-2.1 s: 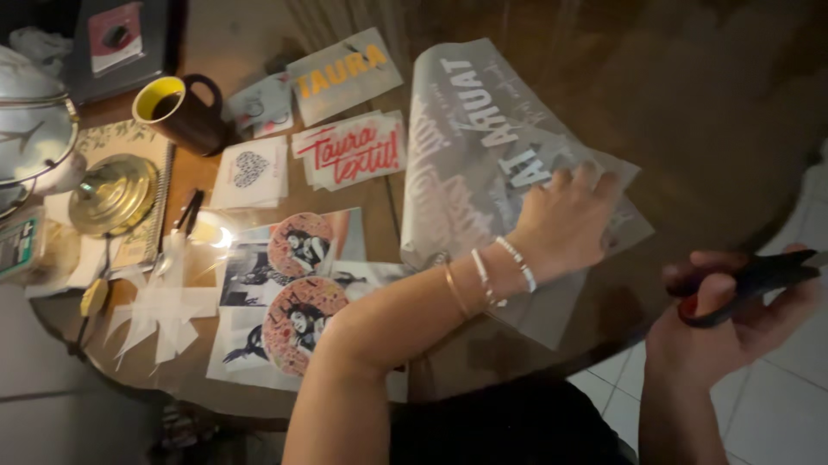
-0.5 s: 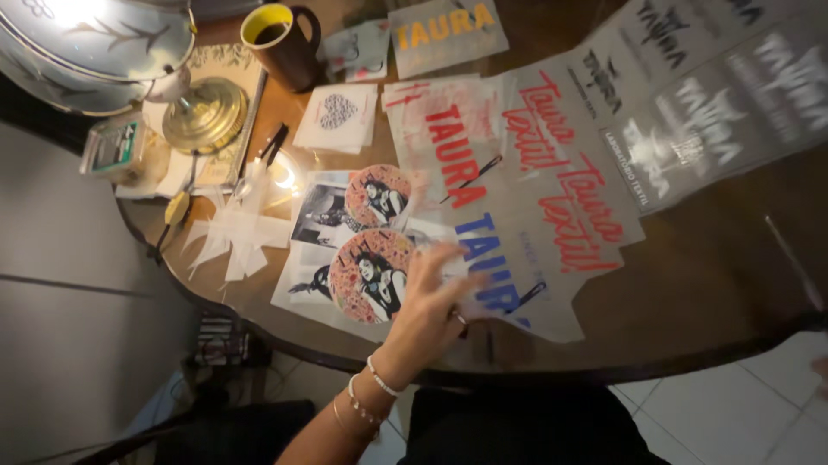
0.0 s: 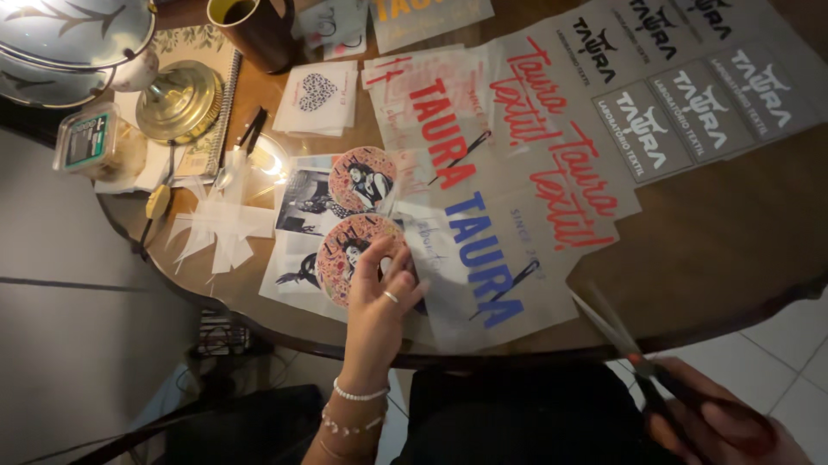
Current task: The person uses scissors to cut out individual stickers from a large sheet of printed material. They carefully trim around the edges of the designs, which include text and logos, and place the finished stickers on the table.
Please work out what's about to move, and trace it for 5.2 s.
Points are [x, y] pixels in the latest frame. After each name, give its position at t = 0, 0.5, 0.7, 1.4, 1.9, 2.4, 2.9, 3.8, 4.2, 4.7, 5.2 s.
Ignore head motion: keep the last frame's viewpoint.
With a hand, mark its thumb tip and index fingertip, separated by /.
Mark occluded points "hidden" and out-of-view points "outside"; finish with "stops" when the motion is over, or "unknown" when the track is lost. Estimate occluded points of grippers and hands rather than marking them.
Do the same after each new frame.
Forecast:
black and red scissors: [644, 368] [674, 393] [658, 418] [628, 371] [625, 345] [622, 317] [610, 287] [596, 268] [619, 234] [648, 171] [640, 164]
large printed sticker sheet: [595, 142] [584, 150] [583, 154] [597, 154] [596, 159] [595, 153] [595, 140] [594, 143] [593, 148] [578, 143] [576, 138]
left hand: [407, 274]/[393, 243] [444, 263]/[443, 232] [444, 273]/[438, 219] [431, 255]/[423, 197] [441, 256]/[440, 212] [441, 259]/[443, 212] [440, 267]/[441, 210] [450, 238]/[443, 206] [430, 241]/[435, 195] [426, 234]/[429, 185] [429, 230]/[425, 182]
right hand: [712, 414]/[627, 362] [692, 420]/[670, 402] outside/[653, 420] [654, 418]/[627, 369] [639, 382]/[622, 338] [636, 344]/[618, 301] [617, 311]/[607, 275] [616, 294]/[596, 260] [657, 249]/[615, 228] [685, 185]/[626, 172] [682, 176]/[623, 162]

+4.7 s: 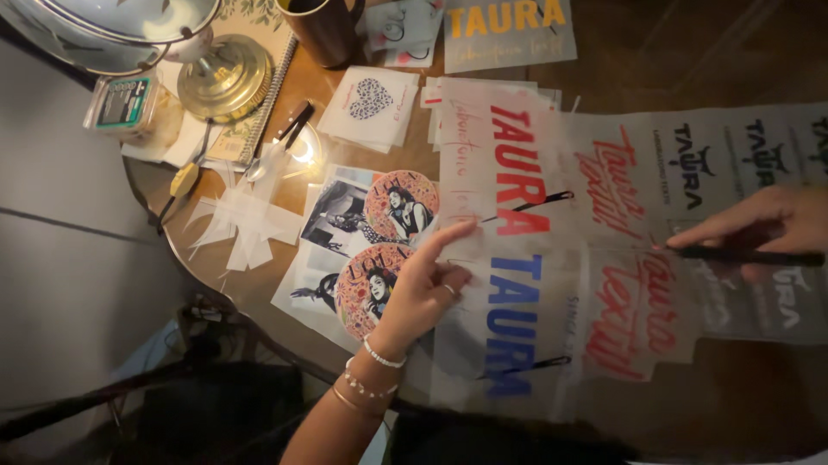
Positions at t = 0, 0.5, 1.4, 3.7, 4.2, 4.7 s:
black and red scissors: [699, 252] [693, 244] [647, 244] hidden hidden hidden
large printed sticker sheet: [647, 226] [645, 220] [655, 222] hidden hidden outside
blue TAURA sticker: hidden hidden [532, 331] [537, 370] [580, 353] [553, 307]
left hand: [459, 277]/[474, 229] [463, 274]/[470, 225] [483, 283]/[486, 230] [487, 292]/[501, 238] [560, 262]/[578, 219] [524, 228]/[534, 228]
right hand: [736, 277]/[674, 246] [736, 269]/[673, 235] [682, 271]/[618, 237] unknown

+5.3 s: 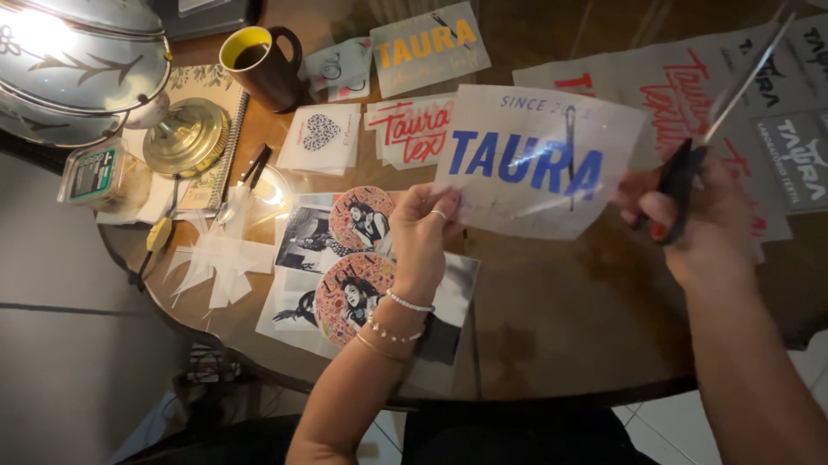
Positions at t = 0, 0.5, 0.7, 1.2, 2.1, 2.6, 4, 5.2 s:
black and red scissors: [692, 152] [667, 144] [668, 144] [723, 148] [712, 281] [660, 243] [666, 211] [668, 144]
large printed sticker sheet: [724, 129] [724, 129] [724, 129] [724, 129] [724, 129] [767, 108] [759, 115] [760, 90]
blue TAURA sticker: [533, 161] [564, 194] [563, 191] [455, 52] [422, 50] stops
left hand: [452, 195]/[451, 195] [491, 238]/[490, 249] [483, 234]/[495, 239] [397, 106]/[409, 101] [513, 154]/[528, 152] [568, 216]/[596, 183] [631, 243]/[637, 191] [635, 240]/[641, 179]
right hand: [641, 202]/[666, 163] [635, 190]/[668, 157] [635, 191]/[666, 152] [671, 176]/[716, 150] [813, 332]/[817, 363] [704, 272]/[694, 301] [673, 231]/[673, 202] [665, 156]/[663, 143]

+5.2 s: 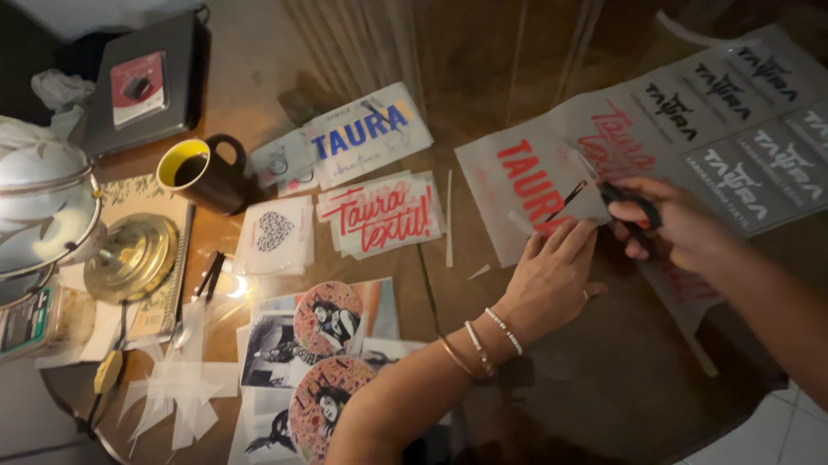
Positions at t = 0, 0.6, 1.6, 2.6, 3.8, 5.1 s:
black and red scissors: [611, 194] [605, 180] [578, 179] [523, 175] [600, 190] [618, 182]
large printed sticker sheet: [679, 158] [706, 156] [713, 199] stops
red TAURA sticker: hidden [531, 192] [561, 238] [493, 261] [362, 130] [367, 131]
red script Taura textil sticker stack: [382, 214] [382, 214] [382, 214] [382, 214] [382, 214] [434, 223]
left hand: [601, 291]/[592, 233] [608, 293]/[604, 229] [533, 265]/[543, 234] [401, 271]/[403, 276] [302, 156]/[307, 163] [431, 222]/[433, 152]
right hand: [611, 206]/[606, 192] [594, 194]/[600, 170] [594, 202]/[570, 169] [557, 206]/[523, 165] [602, 230]/[608, 193] [616, 228]/[629, 180]

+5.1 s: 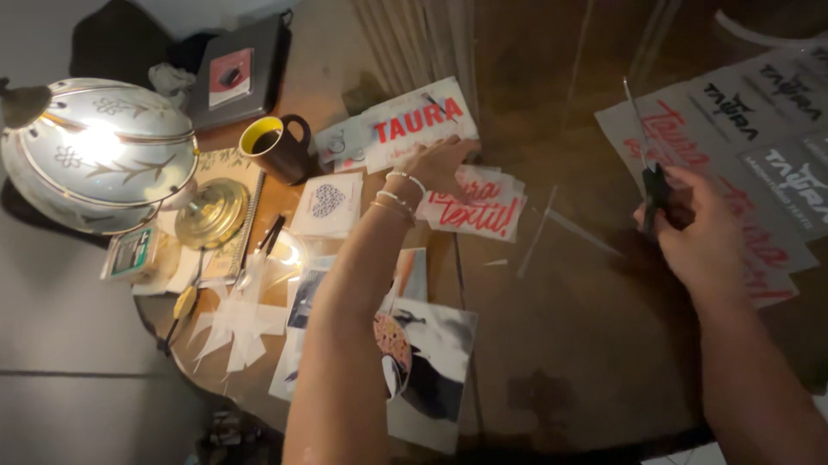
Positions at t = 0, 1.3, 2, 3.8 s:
red script Taura textil sticker stack: [472, 207] [437, 206] [418, 198] [418, 198]
thin translucent scrap strip: [582, 232] [582, 232] [542, 274] [538, 241]
left hand: [470, 207]/[478, 144] [424, 189]/[448, 159] [512, 257]/[525, 239] [230, 285]/[238, 278]
right hand: [647, 218]/[664, 173] [656, 213]/[666, 174] [648, 202]/[662, 167] [660, 192]/[676, 198]

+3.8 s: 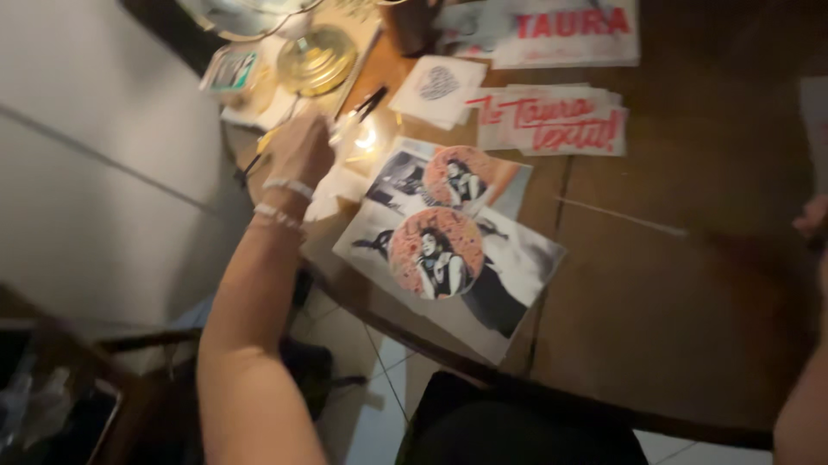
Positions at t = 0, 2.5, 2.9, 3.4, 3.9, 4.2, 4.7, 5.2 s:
black and red scissors: hidden outside [678, 299] [759, 450] [729, 373] [730, 377] [738, 348] [753, 318]
large printed sticker sheet: [816, 136] outside [816, 227] [768, 213] [793, 212] [793, 219] [787, 224] [783, 223]
right hand: [798, 210]/[816, 223] outside [684, 332]/[695, 280] outside/[755, 445] [738, 419]/[726, 374] [720, 416]/[724, 366] [722, 376]/[734, 337] [736, 342]/[749, 301]

